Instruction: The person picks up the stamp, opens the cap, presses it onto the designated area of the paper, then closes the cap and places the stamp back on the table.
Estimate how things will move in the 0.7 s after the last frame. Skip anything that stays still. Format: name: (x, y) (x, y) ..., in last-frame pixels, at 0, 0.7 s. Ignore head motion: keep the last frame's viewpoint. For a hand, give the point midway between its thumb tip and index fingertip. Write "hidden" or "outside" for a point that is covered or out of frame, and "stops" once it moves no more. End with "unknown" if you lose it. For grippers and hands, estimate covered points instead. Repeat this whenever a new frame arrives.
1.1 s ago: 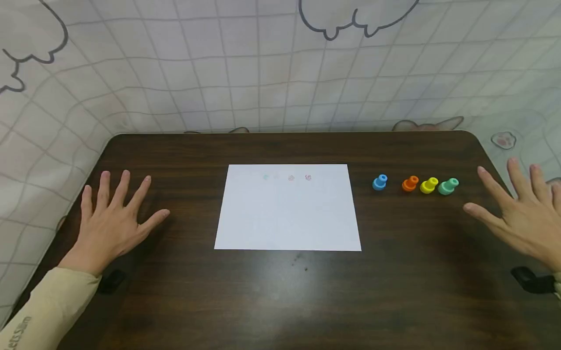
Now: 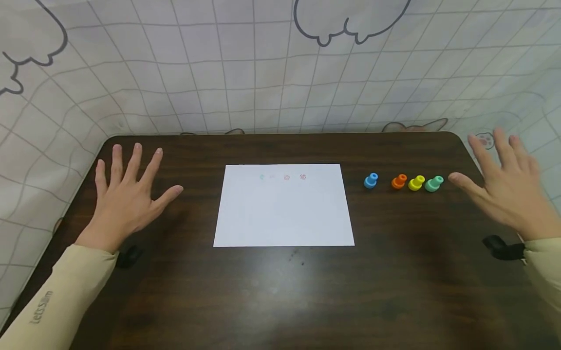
left hand: (173, 171) (215, 176)
right hand: (454, 154) (414, 151)

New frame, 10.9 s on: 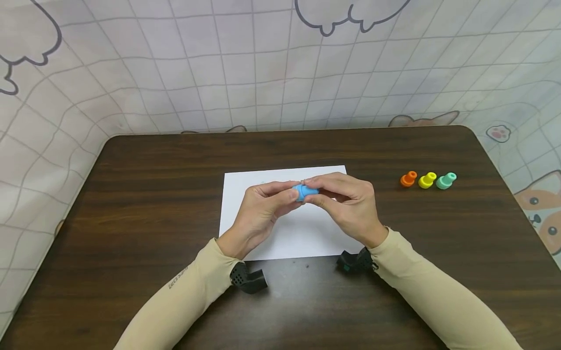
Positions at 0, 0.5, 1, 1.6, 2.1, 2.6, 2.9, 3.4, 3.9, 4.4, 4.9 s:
blue stamp: (307, 193) (308, 198) (307, 200) (307, 194) (307, 195) (309, 198) (309, 202) (308, 199) (313, 195) (315, 191) (318, 190)
blue stamp cap: (296, 193) (299, 199) (298, 201) (297, 194) (297, 196) (302, 203) (301, 206) (297, 204) (293, 205) (283, 206) (273, 206)
left hand: (298, 187) (298, 192) (299, 195) (302, 196) (301, 197) (299, 207) (297, 210) (295, 207) (290, 205) (280, 203) (270, 204)

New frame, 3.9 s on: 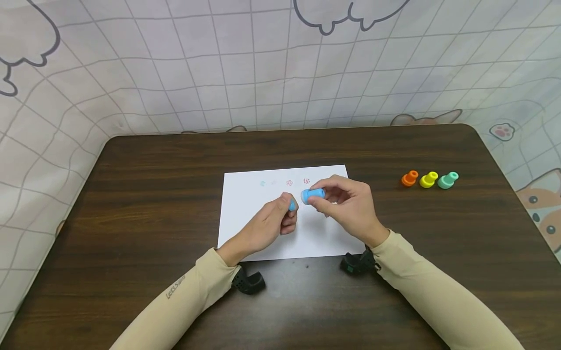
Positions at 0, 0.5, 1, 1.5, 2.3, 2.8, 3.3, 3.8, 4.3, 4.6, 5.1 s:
blue stamp: (313, 195) (315, 192) (318, 190) (324, 189) (316, 184) (314, 189) (314, 192) (314, 191) (314, 192) (315, 191) (320, 179)
blue stamp cap: (293, 206) (283, 207) (273, 207) (262, 206) (258, 208) (258, 207) (259, 208) (260, 208) (261, 210) (261, 209) (275, 203)
left hand: (289, 205) (280, 203) (270, 204) (259, 205) (256, 205) (256, 206) (257, 206) (258, 206) (258, 207) (260, 206) (272, 200)
right hand: (309, 196) (311, 192) (314, 192) (318, 191) (312, 185) (311, 190) (311, 193) (310, 192) (311, 193) (311, 193) (316, 182)

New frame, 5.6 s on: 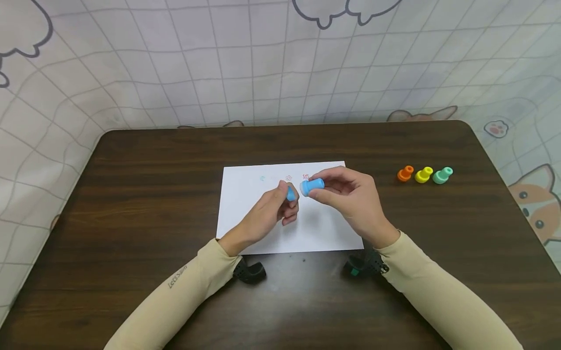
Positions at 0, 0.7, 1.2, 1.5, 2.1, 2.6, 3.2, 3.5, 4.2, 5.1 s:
blue stamp: (312, 186) (305, 195) (304, 198) (306, 195) (324, 188) (386, 183) (466, 202) (480, 209) (484, 210) hidden
blue stamp cap: (290, 194) (295, 198) (295, 202) (296, 199) (313, 191) (375, 185) (455, 203) (469, 211) (475, 214) hidden
left hand: (287, 195) (295, 201) (293, 204) (295, 200) (301, 197) (297, 190) (289, 207) (283, 213) stops
right hand: (309, 186) (302, 196) (299, 200) (301, 196) (322, 188) (381, 183) (455, 200) (468, 206) (471, 207) (432, 169)

